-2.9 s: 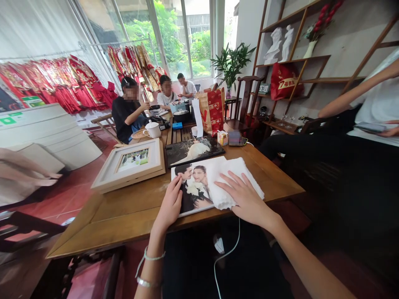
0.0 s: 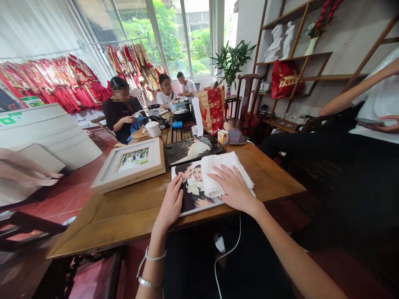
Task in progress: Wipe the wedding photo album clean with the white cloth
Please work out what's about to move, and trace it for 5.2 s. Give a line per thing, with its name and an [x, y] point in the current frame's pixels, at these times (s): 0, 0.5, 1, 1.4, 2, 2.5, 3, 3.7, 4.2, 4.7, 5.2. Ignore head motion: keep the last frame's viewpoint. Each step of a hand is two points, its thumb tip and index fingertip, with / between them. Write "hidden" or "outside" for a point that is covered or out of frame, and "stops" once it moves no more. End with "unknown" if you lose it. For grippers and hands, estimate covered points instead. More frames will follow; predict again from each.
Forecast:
white cloth: [225, 174] [222, 175] [219, 168] [221, 177] [213, 160] [221, 182] [215, 170] [214, 170] [214, 175] [206, 162] [214, 188]
right hand: [224, 194]/[209, 176] [225, 195]/[206, 178] [216, 187]/[203, 171] [223, 198]/[205, 180] [207, 173]/[200, 161] [224, 205]/[204, 185] [214, 188]/[200, 172] [213, 189]/[199, 173] [215, 195]/[198, 178] [199, 178]/[192, 164] [215, 211]/[197, 191]

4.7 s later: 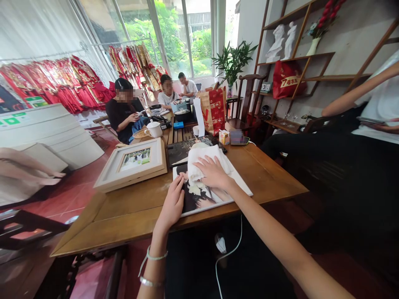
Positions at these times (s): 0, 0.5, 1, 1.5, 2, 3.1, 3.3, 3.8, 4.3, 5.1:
white cloth: [208, 162] [215, 188] [202, 161] [210, 190] [200, 165] [199, 170] [193, 161] [206, 180] [209, 182] [213, 193]
right hand: [201, 179]/[193, 164] [216, 211]/[199, 191] [195, 176]/[188, 163] [207, 213]/[192, 192] [194, 182]/[186, 167] [202, 185]/[186, 174] [198, 176]/[183, 168] [208, 201]/[191, 185] [210, 203]/[194, 186] [219, 217]/[197, 198]

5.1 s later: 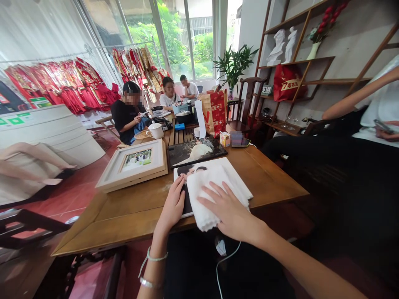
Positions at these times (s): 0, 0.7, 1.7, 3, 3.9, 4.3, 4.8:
white cloth: [214, 195] [209, 162] [216, 169] [215, 173] [225, 184] [218, 159] [229, 176]
right hand: [220, 219]/[197, 199] [204, 175]/[196, 164] [215, 185]/[201, 172] [215, 191]/[200, 176] [231, 206]/[209, 189] [215, 172]/[206, 161] [233, 194]/[214, 178]

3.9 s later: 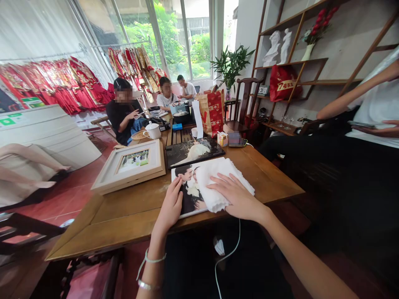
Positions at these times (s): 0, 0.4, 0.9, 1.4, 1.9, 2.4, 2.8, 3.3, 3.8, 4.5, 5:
white cloth: [223, 184] [216, 159] [227, 176] [225, 167] [224, 164] [238, 185] [223, 164] [226, 173] [226, 177] [220, 169] [221, 185]
right hand: [229, 206]/[207, 189] [213, 172]/[204, 161] [231, 194]/[212, 178] [226, 183]/[212, 170] [224, 177]/[211, 163] [246, 208]/[221, 189] [222, 179]/[209, 166] [228, 191]/[212, 176] [230, 197]/[212, 180] [218, 188]/[206, 172] [226, 207]/[205, 189]

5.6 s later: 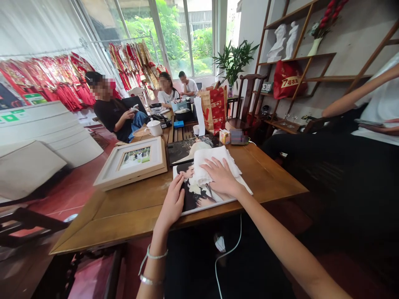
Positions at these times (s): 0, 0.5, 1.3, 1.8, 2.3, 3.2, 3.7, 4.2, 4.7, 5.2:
white cloth: [215, 165] [217, 184] [209, 169] [213, 190] [205, 170] [204, 173] [208, 180] [209, 189] [204, 175] [208, 190]
right hand: [212, 181]/[201, 167] [218, 208]/[200, 189] [208, 187]/[195, 171] [216, 214]/[197, 194] [204, 188]/[191, 173] [206, 192]/[192, 177] [209, 202]/[193, 184] [210, 210]/[194, 192] [202, 194]/[191, 177] [211, 212]/[193, 193]

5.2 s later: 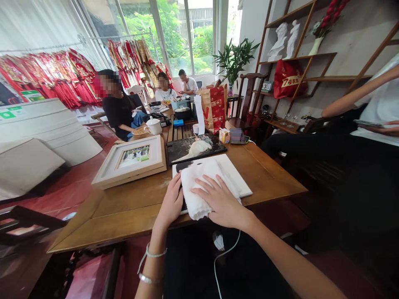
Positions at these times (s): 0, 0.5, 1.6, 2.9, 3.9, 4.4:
white cloth: [208, 189] [203, 166] [225, 185] [229, 166] [258, 173] [262, 174]
white wedding photo album: [211, 183] [211, 183] [211, 183] [211, 183] [211, 183] [196, 200]
right hand: [210, 211]/[192, 192] [202, 183]/[190, 169] [234, 209]/[209, 190] [234, 184]/[216, 170] [269, 190]/[248, 176] [204, 230]/[192, 204]

